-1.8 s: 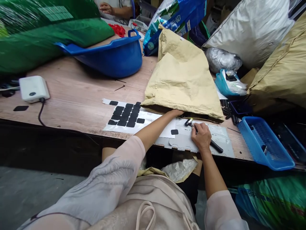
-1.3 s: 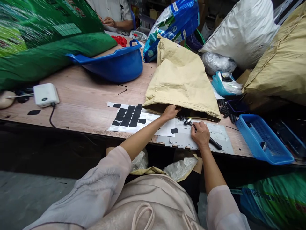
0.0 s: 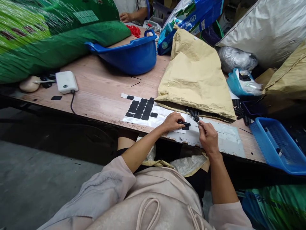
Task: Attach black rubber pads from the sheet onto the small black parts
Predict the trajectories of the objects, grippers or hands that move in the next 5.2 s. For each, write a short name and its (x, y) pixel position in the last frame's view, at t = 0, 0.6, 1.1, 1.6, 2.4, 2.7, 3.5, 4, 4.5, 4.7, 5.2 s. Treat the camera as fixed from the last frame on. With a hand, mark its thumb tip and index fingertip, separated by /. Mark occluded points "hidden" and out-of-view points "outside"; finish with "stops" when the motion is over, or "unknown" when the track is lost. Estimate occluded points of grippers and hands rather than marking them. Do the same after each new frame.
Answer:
small black-handled mallet: (206, 134) (202, 133) (212, 136) (213, 137) (212, 137) (212, 137) (213, 137) (204, 137) (205, 138) (208, 138) (216, 139)
small black plastic part: hidden hidden hidden hidden hidden (187, 108) (187, 124) stops
left hand: (184, 126)/(184, 124) (184, 126)/(184, 124) (183, 126)/(184, 123) (185, 129)/(185, 127) (188, 132)/(187, 133) (188, 108)/(185, 109) (186, 128)/(185, 124) (186, 127)/(186, 125) (186, 126)/(186, 124) (186, 127)/(186, 124) (184, 129)/(185, 125)
right hand: (200, 126)/(197, 120) (197, 127)/(194, 121) (204, 127)/(202, 122) (204, 128)/(202, 124) (203, 128)/(202, 124) (203, 128)/(202, 125) (205, 129)/(202, 124) (198, 131)/(193, 122) (199, 131)/(195, 124) (202, 130)/(198, 124) (208, 130)/(206, 126)

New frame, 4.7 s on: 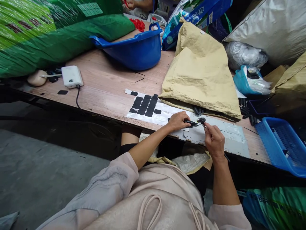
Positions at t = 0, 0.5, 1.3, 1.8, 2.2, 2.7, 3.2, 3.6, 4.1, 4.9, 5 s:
small black-handled mallet: (212, 137) (220, 138) (219, 138) (219, 138) (219, 138) (220, 137) (207, 135) (208, 133) (217, 137) (218, 139) (219, 139)
small black plastic part: hidden hidden hidden hidden (197, 111) (189, 121) (189, 120) (190, 120) (189, 121) (191, 127) (192, 144)
left hand: (189, 125)/(189, 122) (188, 127)/(188, 123) (173, 155)/(175, 153) (191, 122)/(193, 122) (192, 113)/(195, 110) (188, 123)/(188, 120) (189, 122)/(189, 120) (189, 122)/(189, 120) (188, 123)/(188, 120) (190, 131)/(189, 129) (189, 145)/(189, 142)
right hand: (206, 129)/(202, 122) (211, 128)/(209, 124) (211, 128)/(209, 124) (210, 129)/(209, 124) (210, 129)/(209, 124) (211, 129)/(209, 124) (202, 128)/(199, 120) (203, 127)/(199, 120) (211, 127)/(208, 121) (210, 129)/(209, 125) (210, 129)/(209, 125)

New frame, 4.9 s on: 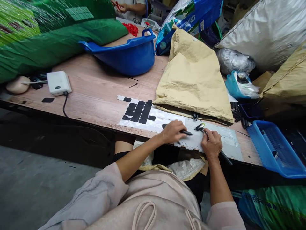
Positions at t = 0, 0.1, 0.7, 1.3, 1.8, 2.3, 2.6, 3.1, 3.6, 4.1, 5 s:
small black-handled mallet: (213, 143) (214, 143) (214, 144) (214, 144) (214, 145) (213, 144) (211, 142) (200, 142) (207, 139) (214, 140) (214, 140)
small black plastic part: (186, 132) (188, 149) hidden hidden hidden hidden hidden hidden hidden hidden hidden
small black plastic part: hidden hidden (195, 117) (196, 118) (185, 128) (185, 127) (185, 127) (184, 127) (186, 127) (185, 126) hidden
left hand: (186, 136)/(185, 133) (185, 151)/(184, 148) (179, 166)/(181, 163) (197, 117)/(193, 118) (184, 130)/(184, 128) (185, 129)/(184, 127) (185, 129)/(185, 127) (186, 129)/(186, 126) (186, 129)/(186, 127) (185, 129)/(184, 126) (179, 159)/(180, 159)
right hand: (206, 133)/(204, 129) (206, 133)/(204, 129) (205, 134)/(204, 129) (206, 135)/(205, 131) (206, 136)/(206, 133) (206, 135)/(206, 132) (205, 134)/(203, 128) (195, 132)/(192, 126) (202, 131)/(200, 125) (206, 130)/(205, 127) (206, 131)/(204, 127)

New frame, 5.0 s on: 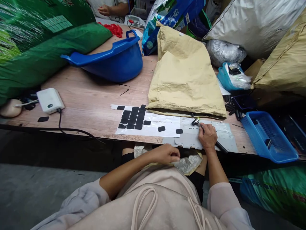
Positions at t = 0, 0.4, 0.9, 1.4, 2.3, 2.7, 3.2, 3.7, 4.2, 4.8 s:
small black-handled mallet: (209, 135) (209, 135) (209, 135) (209, 135) (198, 138) (201, 139) (208, 137) stops
small black plastic part: hidden hidden hidden (183, 125) (181, 124) (182, 124) (182, 125) (185, 148) hidden hidden
left hand: (177, 158)/(178, 158) (185, 105)/(187, 100) (190, 115)/(189, 112) (179, 128)/(182, 125) (183, 127)/(184, 124) (183, 126)/(183, 124) (182, 127)/(182, 125) (184, 150)/(185, 147) (175, 159)/(176, 156) (182, 102)/(184, 100)
right hand: (201, 128)/(199, 124) (201, 127)/(199, 124) (201, 128)/(199, 124) (201, 127)/(199, 124) (192, 129)/(189, 123) (195, 130)/(192, 124) (200, 129)/(198, 125) stops

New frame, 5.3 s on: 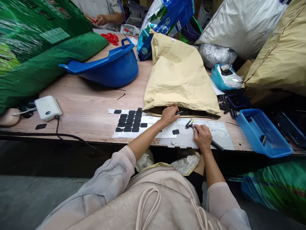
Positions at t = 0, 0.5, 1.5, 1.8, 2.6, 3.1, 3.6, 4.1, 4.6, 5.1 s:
small black-handled mallet: (204, 135) (204, 135) (195, 137) (202, 137) (205, 135) (204, 135) (205, 136) (205, 136) (205, 136) (193, 137)
small black plastic part: (178, 113) (178, 124) (177, 124) (179, 124) (183, 137) hidden hidden hidden hidden hidden
small black plastic part: hidden hidden hidden hidden hidden hidden hidden (169, 113) (177, 126) (176, 126)
left hand: (178, 115)/(178, 113) (177, 127)/(177, 124) (177, 127)/(178, 124) (177, 127)/(177, 124) (179, 140)/(180, 138) (169, 160)/(171, 159) (160, 100)/(162, 97) (170, 115)/(168, 114) (177, 128)/(176, 125) (177, 129)/(176, 126)
right hand: (195, 129)/(194, 125) (196, 128)/(194, 125) (188, 128)/(185, 123) (194, 127)/(192, 122) (196, 128)/(195, 124) (196, 128)/(194, 124) (196, 128)/(194, 124) (195, 128)/(194, 125) (196, 128)/(194, 124) (186, 129)/(183, 123)

